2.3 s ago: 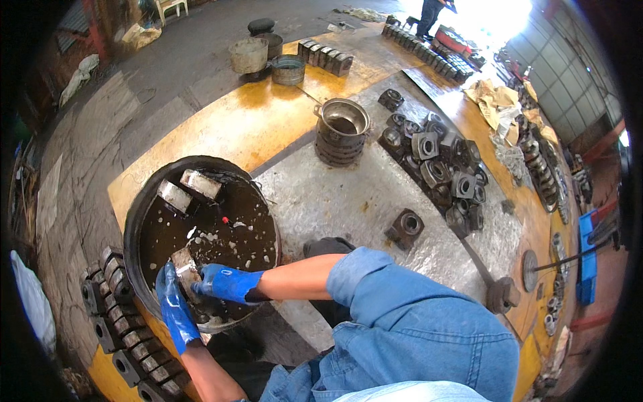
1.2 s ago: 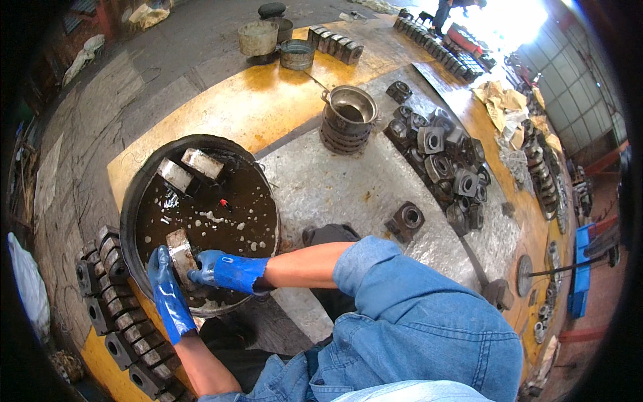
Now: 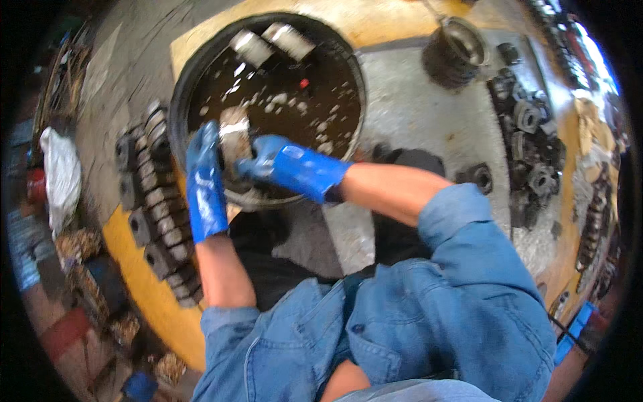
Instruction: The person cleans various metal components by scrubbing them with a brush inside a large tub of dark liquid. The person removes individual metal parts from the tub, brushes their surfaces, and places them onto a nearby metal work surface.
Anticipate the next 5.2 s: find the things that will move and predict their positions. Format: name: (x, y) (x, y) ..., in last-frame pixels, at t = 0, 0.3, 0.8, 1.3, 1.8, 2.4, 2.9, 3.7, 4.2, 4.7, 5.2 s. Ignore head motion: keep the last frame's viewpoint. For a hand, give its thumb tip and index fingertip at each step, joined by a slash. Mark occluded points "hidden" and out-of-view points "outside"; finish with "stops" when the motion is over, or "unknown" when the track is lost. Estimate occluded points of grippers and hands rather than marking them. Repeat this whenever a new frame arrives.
metal bearing housing: (235, 141) (231, 142) (253, 123) (580, 150) hidden hidden hidden hidden hidden hidden hidden
red-tipped brush: (303, 85) (303, 85) (303, 85) (303, 85) (303, 85) (303, 85) (298, 86) (331, 68) (333, 68) (315, 76) (312, 76)
metal bearing housing: (252, 48) (252, 48) (252, 48) (252, 48) (252, 48) (252, 48) (252, 48) (252, 48) (252, 48) (249, 55) (273, 111)
left hand: (210, 129)/(213, 123) (205, 132)/(207, 127) (224, 117)/(224, 103) (600, 156)/(601, 121) (270, 103)/(266, 91) (271, 133)/(252, 131) (316, 98)/(312, 99) (330, 79)/(328, 71) (264, 59)/(233, 65) (248, 50)/(247, 62) (265, 100)/(274, 108)
right hand: (238, 168)/(238, 163) (233, 171)/(237, 168) (250, 142)/(258, 144) (552, 140)/(551, 137) (488, 94)/(475, 64) (339, 47)/(340, 47) (307, 43)/(315, 44) (303, 64)/(304, 72) (313, 62)/(320, 63) (301, 75)/(307, 74) (304, 75)/(308, 77)

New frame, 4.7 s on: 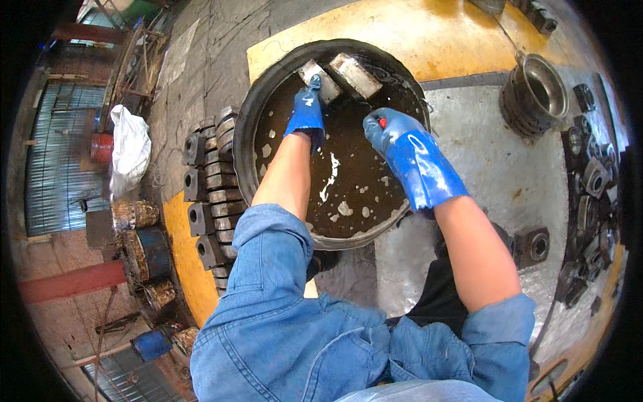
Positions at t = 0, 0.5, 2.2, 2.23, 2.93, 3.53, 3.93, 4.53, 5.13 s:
red-tipped brush: (382, 124) (378, 119) (281, 222) (286, 217) (381, 141) (340, 165) (324, 168) (311, 181) (322, 177)
metal bearing housing: (320, 82) (337, 149) (338, 161) (341, 160) (334, 171) (312, 173) (309, 179) (314, 180) (322, 160)
left hand: (319, 79)/(320, 88) (330, 138)/(341, 144) (274, 172)/(263, 156) (276, 171)/(265, 156) (331, 193)/(308, 161) (302, 183)/(307, 179) (298, 192)/(296, 183) (300, 194)/(298, 185) (311, 178)/(315, 176)
right hand: (366, 123)/(374, 119) (370, 121)/(376, 121) (272, 229)/(277, 220) (274, 223)/(278, 216) (359, 140)/(371, 138) (348, 140)/(343, 152) (337, 146)/(332, 151) (308, 162)/(305, 166) (329, 192)/(322, 189)

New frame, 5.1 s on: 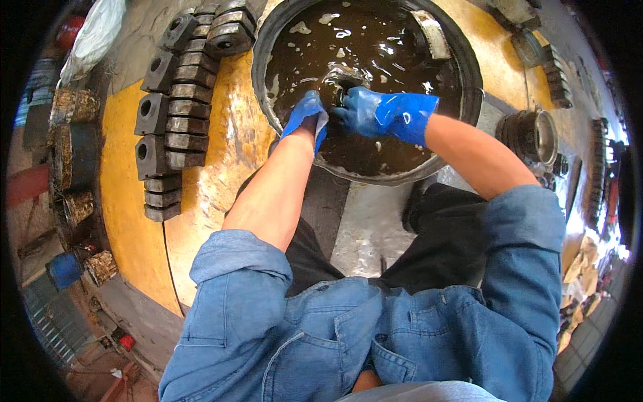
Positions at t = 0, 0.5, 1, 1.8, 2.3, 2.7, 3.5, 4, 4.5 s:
red-tipped brush: (340, 104) (363, 99) (343, 92) (340, 103) (352, 95) (344, 106) (371, 96) (350, 93) (379, 92)
metal bearing housing: (342, 88) (348, 92) (346, 94) (340, 93) (343, 92) (347, 89) (347, 94) (347, 86) (357, 84)
left hand: (322, 100)/(323, 101) (324, 105)/(325, 99) (322, 110)/(322, 103) (322, 116)/(322, 101) (320, 110)/(324, 97) (333, 109)/(330, 97) (325, 110)/(327, 93) (340, 80)/(338, 94) (368, 100)/(352, 88)
right hand: (348, 121)/(339, 115) (376, 87)/(371, 88) (367, 88)/(356, 82) (364, 134)/(356, 122) (353, 114)/(353, 107) (346, 115)/(342, 106) (382, 80)/(375, 80) (381, 74)/(370, 74) (372, 97)/(370, 92)

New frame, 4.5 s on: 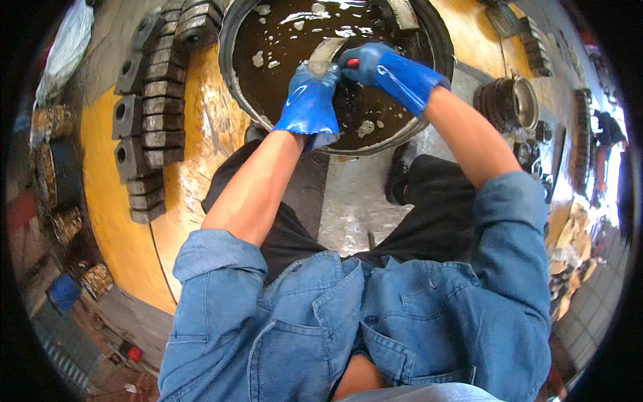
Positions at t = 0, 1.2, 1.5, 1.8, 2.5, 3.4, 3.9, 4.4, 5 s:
red-tipped brush: (351, 65) (392, 82) (378, 97) (378, 83) (392, 103) (382, 92) (360, 86) (373, 85) (336, 118)
metal bearing housing: (328, 58) (359, 66) (360, 69) (359, 67) (365, 66) (329, 71) (329, 68) (341, 80) (350, 87)
left hand: (339, 73)/(323, 63) (338, 89)/(337, 60) (340, 90)/(341, 60) (334, 93)/(335, 62) (341, 77)/(333, 51) (323, 89)/(312, 65) (315, 68)/(311, 64) (330, 74)/(325, 68) (335, 86)/(323, 71)
right hand: (344, 71)/(342, 66) (369, 73)/(359, 76) (368, 94)/(368, 88) (358, 86)/(360, 81) (371, 107)/(370, 98) (372, 104)/(371, 99) (350, 89)/(351, 79) (350, 102)/(344, 91) (348, 120)/(340, 105)

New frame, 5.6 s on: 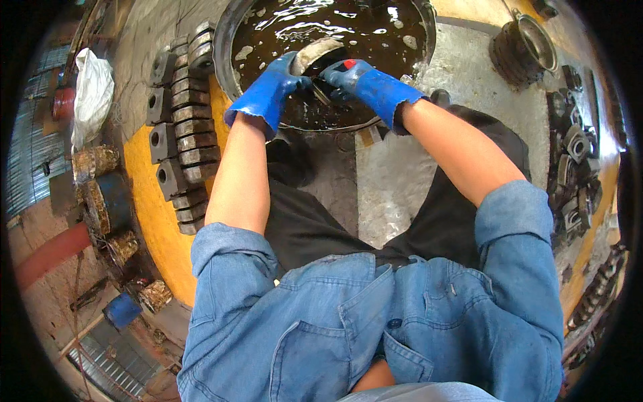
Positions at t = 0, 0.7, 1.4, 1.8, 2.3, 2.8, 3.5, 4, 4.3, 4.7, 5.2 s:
red-tipped brush: (328, 87) (327, 94) (359, 51) (315, 80) (352, 48) (326, 58) (326, 75) (360, 47) (319, 75) (326, 93) (356, 48)
metal bearing housing: (320, 60) (310, 50) (310, 49) (314, 52) (314, 53) (310, 53) (311, 54) (317, 52) (307, 56) (312, 52) (312, 50)
left hand: (310, 82)/(301, 54) (287, 49)/(288, 49) (288, 48)/(294, 49) (294, 54)/(295, 50) (294, 55)/(295, 51) (295, 56)/(300, 49) (291, 53)/(297, 49) (293, 50)/(301, 47) (284, 52)/(292, 50) stops
right hand: (324, 78)/(324, 78) (325, 85)/(310, 77) (325, 46)/(318, 47) (320, 81)/(314, 75) (334, 64)/(329, 64) (321, 59)/(327, 56) (329, 73)/(328, 66) (337, 64)/(333, 61) (321, 83)/(319, 74) (330, 85)/(313, 72) (324, 48)/(314, 49)

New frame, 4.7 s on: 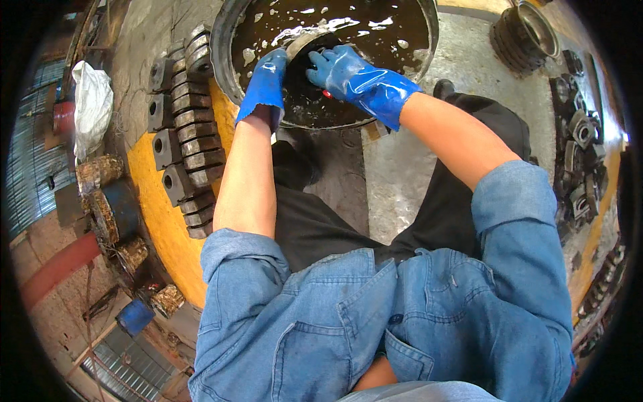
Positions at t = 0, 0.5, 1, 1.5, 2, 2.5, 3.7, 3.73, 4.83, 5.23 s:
red-tipped brush: (325, 91) (352, 43) (325, 56) (330, 49) (347, 56) (342, 90) (349, 50) (352, 50) outside outside
metal bearing housing: (308, 50) (308, 48) (312, 50) (315, 49) (324, 58) (336, 63) (327, 62) (327, 63) (316, 55) (324, 68)
left hand: (280, 53)/(288, 50) (281, 54)/(291, 51) (300, 57)/(290, 50) (299, 56)/(289, 50) (312, 60)/(293, 53) (311, 61)/(300, 57) (310, 58)/(303, 59) (310, 59)/(302, 60) (367, 69)/(363, 57) (310, 62)/(307, 50)
right hand: (329, 82)/(311, 71) (320, 46)/(310, 48) (325, 61)/(328, 60) (324, 65)/(326, 61) (336, 74)/(336, 73) (353, 94)/(345, 85) (355, 64)/(356, 62) (360, 62)/(360, 60) (405, 14)/(401, 11) (406, 11)/(409, 8)

